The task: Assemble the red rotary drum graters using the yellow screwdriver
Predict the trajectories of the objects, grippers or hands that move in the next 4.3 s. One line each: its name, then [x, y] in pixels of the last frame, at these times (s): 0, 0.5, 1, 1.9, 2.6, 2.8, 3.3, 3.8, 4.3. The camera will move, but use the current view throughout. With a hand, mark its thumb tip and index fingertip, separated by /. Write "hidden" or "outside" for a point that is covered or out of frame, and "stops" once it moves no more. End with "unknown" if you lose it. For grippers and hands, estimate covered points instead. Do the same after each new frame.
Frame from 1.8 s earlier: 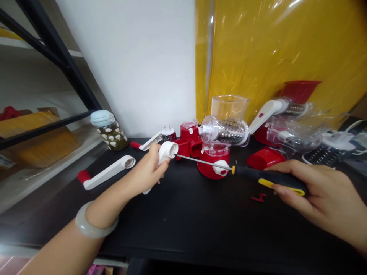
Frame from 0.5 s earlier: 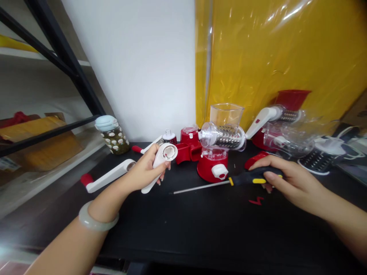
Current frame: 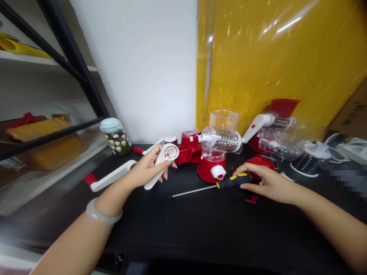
black and yellow screwdriver: [218, 185] [218, 190] [226, 190] stops
white crank handle with red knob: [160, 167] [154, 160] [152, 159] [150, 153] [162, 164] [178, 178] [177, 191] [177, 194] [176, 194]
small metal screw: hidden hidden hidden hidden [184, 156] [202, 159] [198, 171] [198, 173] hidden
left hand: [173, 161]/[168, 158] [168, 155]/[166, 148] [165, 153]/[165, 146] [162, 148]/[159, 140] [179, 157]/[177, 151] [198, 173]/[196, 170] [200, 186]/[195, 185] [200, 188]/[196, 188] [201, 188]/[198, 188]
right hand: [240, 185]/[235, 177] [239, 186]/[232, 179] [192, 208]/[197, 207] [138, 189]/[142, 193] [191, 158]/[186, 162] [204, 158]/[204, 157] [202, 173]/[198, 169] [202, 177]/[200, 175] [204, 180]/[197, 176]

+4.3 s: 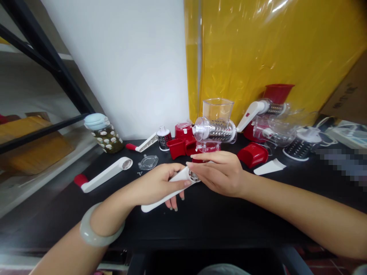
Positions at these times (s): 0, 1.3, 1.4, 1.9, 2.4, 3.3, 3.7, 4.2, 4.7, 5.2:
white crank handle with red knob: [170, 190] [167, 186] [167, 185] [166, 184] [166, 183] [166, 168] [161, 158] [147, 163] [154, 177] [159, 193]
small metal screw: hidden hidden hidden hidden hidden hidden hidden hidden [182, 153] [175, 166]
left hand: [195, 182]/[193, 181] [192, 176]/[189, 177] [191, 176]/[189, 176] [191, 174]/[189, 174] [190, 174]/[188, 175] [175, 172]/[179, 163] [167, 160]/[167, 153] [165, 156]/[161, 153] [175, 170]/[173, 168] [180, 185]/[183, 181]
right hand: [197, 174]/[190, 170] [196, 179]/[183, 169] [198, 176]/[186, 161] [199, 174]/[187, 156] [198, 174]/[187, 156] [196, 166]/[193, 167] [188, 174]/[187, 177] [183, 180]/[177, 173] [180, 152]/[185, 157] [172, 164]/[178, 166]

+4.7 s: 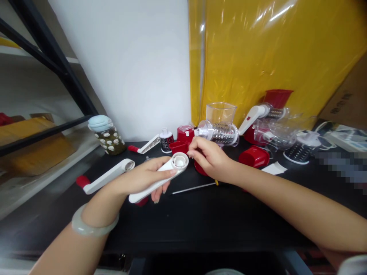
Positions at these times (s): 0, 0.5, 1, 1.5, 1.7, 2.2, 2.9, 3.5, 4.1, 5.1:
white crank handle with red knob: [159, 179] [165, 194] [164, 194] [164, 194] [163, 190] [162, 188] [164, 188] stops
small metal screw: [188, 155] [180, 168] [181, 170] [181, 171] [183, 167] [181, 168] hidden hidden hidden hidden
left hand: [180, 172]/[178, 170] [186, 187]/[188, 182] [186, 187]/[189, 182] [186, 187]/[187, 180] [185, 182]/[184, 178] [185, 177]/[181, 177] [186, 178]/[181, 178] [185, 175]/[182, 172] [186, 175]/[182, 172] [181, 176]/[179, 176]
right hand: [186, 154]/[190, 159] [178, 166]/[183, 168] [179, 167]/[185, 169] [180, 168]/[184, 169] [184, 166]/[186, 166] [185, 168]/[188, 173] [183, 170]/[189, 176] [186, 167]/[188, 170] [189, 166]/[190, 171] [187, 171]/[187, 172]

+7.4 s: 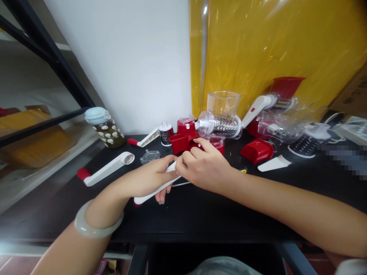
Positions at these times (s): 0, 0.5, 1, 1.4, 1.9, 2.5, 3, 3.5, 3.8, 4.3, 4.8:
black and yellow screwdriver: [187, 183] [187, 183] [187, 183] [187, 183] [217, 174] [246, 159] [239, 164] stops
white crank handle with red knob: [162, 183] [161, 182] [158, 179] [156, 174] [158, 173] [166, 168] [167, 169] [167, 169] [167, 170] stops
left hand: [183, 172]/[179, 172] [184, 170]/[179, 171] [180, 169]/[177, 168] [176, 167]/[175, 162] [175, 166]/[176, 160] [178, 164]/[175, 159] [180, 164]/[176, 162] [181, 164]/[177, 161] [181, 164]/[177, 162] [182, 163]/[176, 165] [182, 164]/[176, 167]
right hand: [185, 161]/[183, 161] [189, 156]/[189, 162] [196, 143]/[197, 146] [233, 181]/[237, 178] [232, 173]/[231, 170] [266, 170]/[263, 159] [260, 173]/[255, 164] [259, 173]/[255, 163] [259, 173]/[255, 163] [259, 173]/[255, 164] [260, 174]/[254, 167]

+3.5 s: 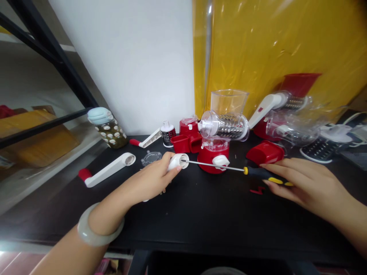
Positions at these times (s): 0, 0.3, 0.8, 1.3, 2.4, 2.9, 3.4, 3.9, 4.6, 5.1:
left hand: [182, 167]/[178, 164] [182, 167]/[178, 164] [183, 166]/[177, 168] [183, 167]/[177, 170] stops
right hand: [268, 179]/[264, 168] [268, 180]/[264, 168] [268, 179]/[264, 170] [270, 181]/[263, 173] [270, 189]/[264, 180] [273, 186]/[265, 171] [271, 192]/[266, 179] [277, 180]/[265, 167] [274, 184]/[272, 164] [275, 173]/[267, 170]

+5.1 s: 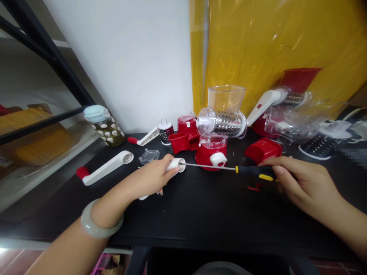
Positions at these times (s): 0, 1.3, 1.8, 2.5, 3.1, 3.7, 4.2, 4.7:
black and yellow screwdriver: [239, 170] [239, 173] [240, 170] [241, 165] [239, 169] [226, 137] [226, 134] [227, 140]
white crank handle with red knob: [164, 176] [164, 176] [164, 176] [164, 175] [164, 175] [157, 173] [156, 175] [154, 175]
left hand: [181, 167]/[175, 169] [181, 168]/[174, 170] [181, 168]/[175, 169] [182, 168]/[175, 170] [182, 167]/[174, 170] [176, 161]/[172, 163] [176, 163]/[173, 165] [174, 162]/[172, 165]
right hand: [271, 171]/[264, 168] [274, 179]/[269, 170] [275, 181]/[283, 171] [275, 176]/[289, 164] [276, 182]/[278, 168] [267, 120]/[258, 92] [252, 119]/[260, 108] unknown

